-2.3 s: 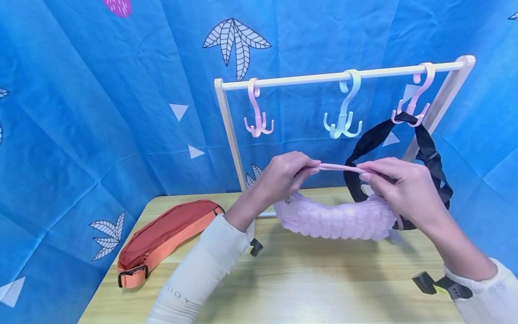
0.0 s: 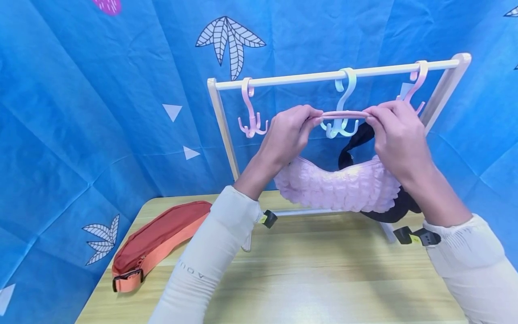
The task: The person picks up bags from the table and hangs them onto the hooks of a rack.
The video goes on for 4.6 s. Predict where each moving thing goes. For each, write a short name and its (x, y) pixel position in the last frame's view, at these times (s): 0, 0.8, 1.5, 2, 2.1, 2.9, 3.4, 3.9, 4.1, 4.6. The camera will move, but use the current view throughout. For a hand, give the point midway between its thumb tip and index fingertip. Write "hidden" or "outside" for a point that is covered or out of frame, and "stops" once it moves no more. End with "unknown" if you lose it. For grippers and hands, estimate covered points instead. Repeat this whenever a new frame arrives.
lilac quilted handbag: (338, 190) (338, 191) (336, 197) (335, 201) (335, 201) (334, 206) (333, 208) stops
left hand: (319, 117) (319, 120) (317, 127) (316, 132) (316, 132) (316, 137) (314, 142) (310, 149) (309, 153) (303, 156)
right hand: (364, 112) (359, 115) (358, 125) (356, 131) (356, 132) (353, 137) (353, 141) (355, 146) (356, 149) (357, 155)

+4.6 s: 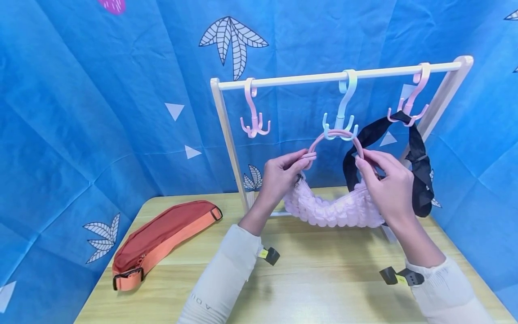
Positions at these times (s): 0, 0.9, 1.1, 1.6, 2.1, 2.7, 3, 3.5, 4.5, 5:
left hand: (305, 156) (295, 162) (293, 164) (284, 168) (277, 172) (274, 177) (272, 182) (267, 190) (254, 207) (247, 211)
right hand: (358, 156) (360, 162) (361, 163) (363, 167) (365, 170) (363, 175) (360, 177) (358, 185) (328, 203) (309, 208)

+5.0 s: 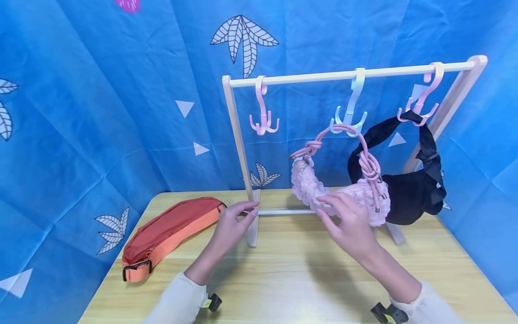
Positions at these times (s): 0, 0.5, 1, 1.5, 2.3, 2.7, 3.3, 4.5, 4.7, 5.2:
left hand: (255, 208) (248, 210) (240, 214) (234, 218) (219, 225) (211, 227) (201, 229) (187, 231) stops
right hand: (316, 206) (297, 210) (285, 216) (277, 218) (269, 220) (264, 222) (258, 224) (240, 228) (237, 228) (231, 229)

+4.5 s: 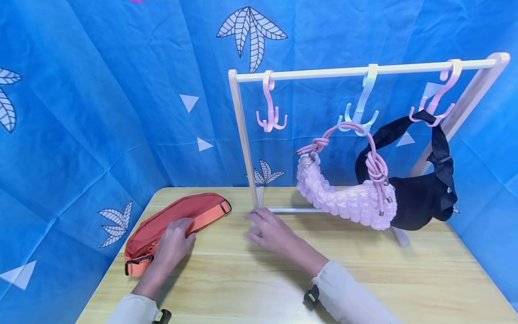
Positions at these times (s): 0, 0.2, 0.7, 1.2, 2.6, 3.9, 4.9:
red-orange waist bag: (172, 225) (172, 225) (172, 225) (174, 224) (177, 230) (181, 233) (195, 238)
left hand: (190, 227) (188, 227) (186, 227) (187, 229) (198, 247) (189, 249) (189, 239)
right hand: (243, 226) (240, 226) (233, 227) (225, 229) (210, 238) (212, 239) (216, 234)

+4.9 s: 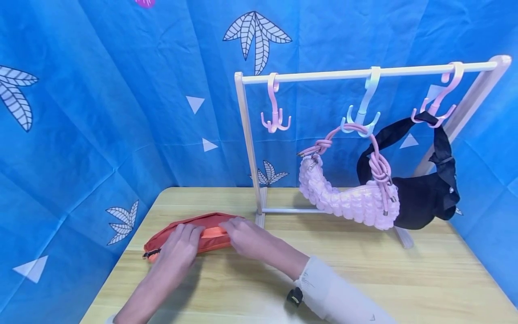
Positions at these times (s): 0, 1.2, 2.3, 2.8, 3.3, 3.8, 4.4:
red-orange waist bag: (201, 235) (227, 236) (252, 232) (261, 221) (268, 213) (274, 204) (275, 198)
left hand: (194, 237) (210, 223) (237, 206) (245, 196) (250, 184) (253, 170) (255, 156)
right hand: (220, 232) (235, 220) (264, 198) (275, 188) (284, 179) (293, 164) (295, 150)

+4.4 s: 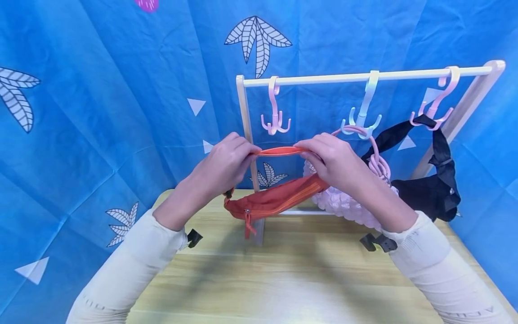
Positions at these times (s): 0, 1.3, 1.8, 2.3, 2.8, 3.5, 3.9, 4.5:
red-orange waist bag: (276, 199) (277, 177) (278, 177) (277, 178) (277, 183) (276, 190) (276, 194) (278, 198)
left hand: (256, 157) (255, 116) (256, 118) (253, 123) (252, 130) (253, 136) (253, 141) (257, 143)
right hand: (295, 152) (297, 109) (295, 108) (293, 112) (291, 122) (292, 130) (292, 133) (297, 137)

